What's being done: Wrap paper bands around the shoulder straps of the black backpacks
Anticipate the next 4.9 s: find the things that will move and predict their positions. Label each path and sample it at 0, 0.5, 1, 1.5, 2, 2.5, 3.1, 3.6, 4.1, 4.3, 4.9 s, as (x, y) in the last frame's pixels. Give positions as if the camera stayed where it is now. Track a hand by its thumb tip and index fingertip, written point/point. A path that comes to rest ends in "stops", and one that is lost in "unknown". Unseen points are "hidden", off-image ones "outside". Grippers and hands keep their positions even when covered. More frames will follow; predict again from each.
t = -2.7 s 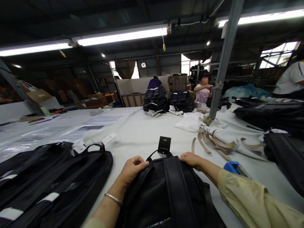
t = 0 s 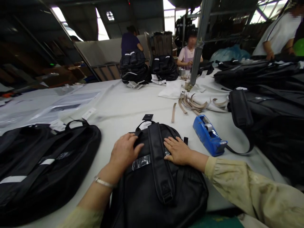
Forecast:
black backpack: (154, 174) (156, 167) (154, 157) (155, 156) (160, 159) (158, 173) (144, 179) (147, 187) (140, 187) (141, 184) (146, 196)
left hand: (142, 146)/(139, 139) (145, 216)/(161, 185) (140, 197)/(156, 175) (146, 192)/(162, 175) (162, 201)/(163, 180) (179, 157)/(182, 163) (170, 142)/(181, 142) (176, 134)/(186, 134) (169, 126)/(180, 126) (173, 128)/(185, 129) (161, 116)/(177, 119)
right hand: (164, 159)/(163, 143) (173, 167)/(168, 155) (188, 178)/(177, 173) (198, 179)/(186, 173) (172, 174)/(168, 173) unknown

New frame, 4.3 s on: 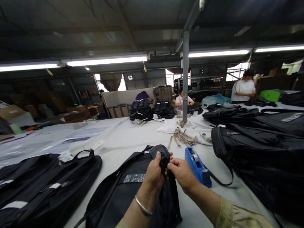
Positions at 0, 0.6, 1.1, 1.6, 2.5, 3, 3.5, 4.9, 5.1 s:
black backpack: (134, 193) (136, 202) (142, 196) (143, 199) (141, 183) (140, 183) (139, 182) hidden (140, 191)
paper band: (170, 142) (170, 142) (170, 142) (170, 142) (170, 142) (170, 151) (170, 163) (172, 202) (165, 196)
left hand: (161, 151)/(170, 153) (153, 143)/(163, 145) (145, 140)/(154, 141) (146, 139)/(153, 140) (154, 184)/(158, 184) unknown
right hand: (166, 163)/(168, 168) (161, 161)/(161, 162) (165, 181)/(163, 196) (155, 177)/(155, 178) (159, 186)/(152, 185) unknown

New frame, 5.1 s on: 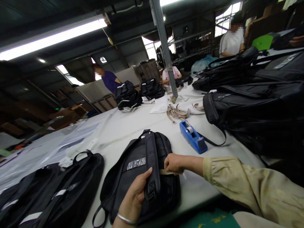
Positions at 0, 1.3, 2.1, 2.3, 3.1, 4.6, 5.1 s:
black backpack: (142, 174) (139, 180) (139, 180) (137, 181) (137, 181) (144, 175) (142, 173)
paper band: (166, 172) (143, 174) (147, 171) (149, 170) (151, 172) (155, 170) (154, 170)
left hand: (154, 170)/(158, 173) (153, 171)/(155, 173) (154, 170)/(156, 171) (150, 172)/(154, 169) (147, 172)/(147, 173) (152, 169)/(155, 173) (152, 170)/(155, 173)
right hand: (169, 172)/(166, 174) (165, 173)/(163, 174) (149, 170)/(148, 170) (141, 168)/(145, 169) (143, 172)/(141, 175) (196, 133)/(195, 127) unknown

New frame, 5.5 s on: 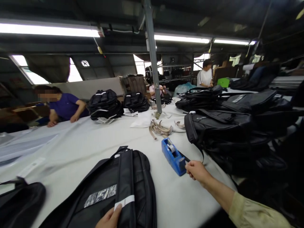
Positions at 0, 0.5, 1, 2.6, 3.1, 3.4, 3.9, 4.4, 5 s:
black backpack: (106, 215) (104, 219) (103, 224) (101, 213) (102, 216) (107, 213) (102, 226) outside (103, 224)
paper band: (121, 208) (119, 207) (110, 215) (108, 217) (114, 213) (122, 208) (120, 210) (118, 207) (118, 208)
piece of clear tape: (186, 162) (167, 184) (124, 206) (119, 207) hidden hidden hidden hidden hidden
right hand: (185, 167)/(186, 170) (170, 186)/(172, 191) (128, 204)/(131, 205) (124, 198)/(130, 207) (126, 195)/(131, 206) (125, 205)/(127, 209) (128, 203)/(129, 211) (132, 207)/(133, 208) (123, 207)/(125, 198)

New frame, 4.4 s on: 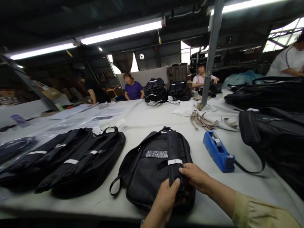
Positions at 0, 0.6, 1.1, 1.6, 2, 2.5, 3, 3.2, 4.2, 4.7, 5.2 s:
black backpack: (159, 170) (159, 169) (158, 168) (158, 166) (171, 168) (177, 170) (176, 171) (177, 170) (177, 170) (175, 169) (174, 170)
paper band: (175, 162) (172, 163) (187, 158) stops
left hand: (180, 177)/(182, 179) (181, 181)/(182, 183) (166, 180)/(166, 188) (127, 174)/(126, 177) (123, 169)/(122, 170) (156, 154)/(157, 155) (152, 147)/(153, 150) (151, 142)/(152, 145) (155, 143)/(158, 146) (150, 141)/(153, 145) (147, 133)/(151, 135)
right hand: (178, 168)/(178, 170) (171, 166)/(172, 160) (188, 171)/(187, 162) unknown

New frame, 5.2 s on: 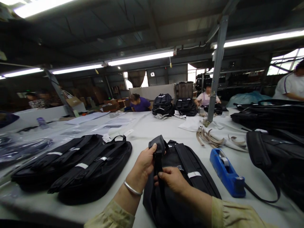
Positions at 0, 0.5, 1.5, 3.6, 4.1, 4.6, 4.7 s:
paper band: hidden hidden hidden hidden (203, 130) (179, 161) (172, 166)
left hand: (158, 144)/(161, 147) (157, 138)/(161, 142) (156, 130)/(162, 132) unknown
right hand: (157, 172)/(156, 174) (157, 159)/(156, 160) (154, 185)/(159, 188) (197, 138)/(196, 137) (205, 129)/(205, 131) (180, 155)/(181, 158) (177, 171)/(175, 170)

